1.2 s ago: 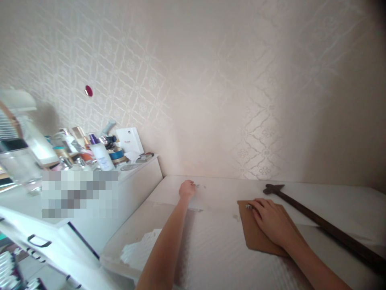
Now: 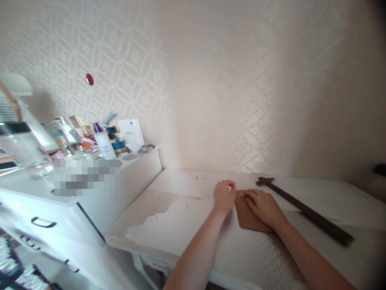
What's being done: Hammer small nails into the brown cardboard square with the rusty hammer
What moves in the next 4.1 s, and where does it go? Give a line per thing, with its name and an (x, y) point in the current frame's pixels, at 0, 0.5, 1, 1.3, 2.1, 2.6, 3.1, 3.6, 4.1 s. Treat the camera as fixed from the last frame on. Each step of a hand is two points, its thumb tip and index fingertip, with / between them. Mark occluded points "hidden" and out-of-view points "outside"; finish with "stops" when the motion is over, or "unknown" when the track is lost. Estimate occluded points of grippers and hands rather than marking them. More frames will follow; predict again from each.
rusty hammer: (302, 208) (302, 208) (302, 208) (302, 208) (302, 208) (302, 208) (301, 206) (306, 192) (293, 191)
small metal nail: (230, 188) (235, 190) (242, 192) (245, 193) (245, 194) stops
left hand: (233, 188)/(236, 186) (240, 191)/(244, 191) (245, 193)/(250, 192) (245, 195)/(249, 194) (245, 197)/(247, 198) (245, 197)/(247, 197) (244, 193)/(246, 197) (240, 185)/(245, 194) (238, 182)/(243, 190)
right hand: (249, 198)/(244, 195) (254, 199)/(247, 190) (259, 197)/(253, 191) (258, 197)/(253, 191) (258, 198)/(252, 192) (264, 196)/(259, 189) (286, 198)/(288, 192) (293, 186)/(292, 179) (279, 190)/(272, 184)

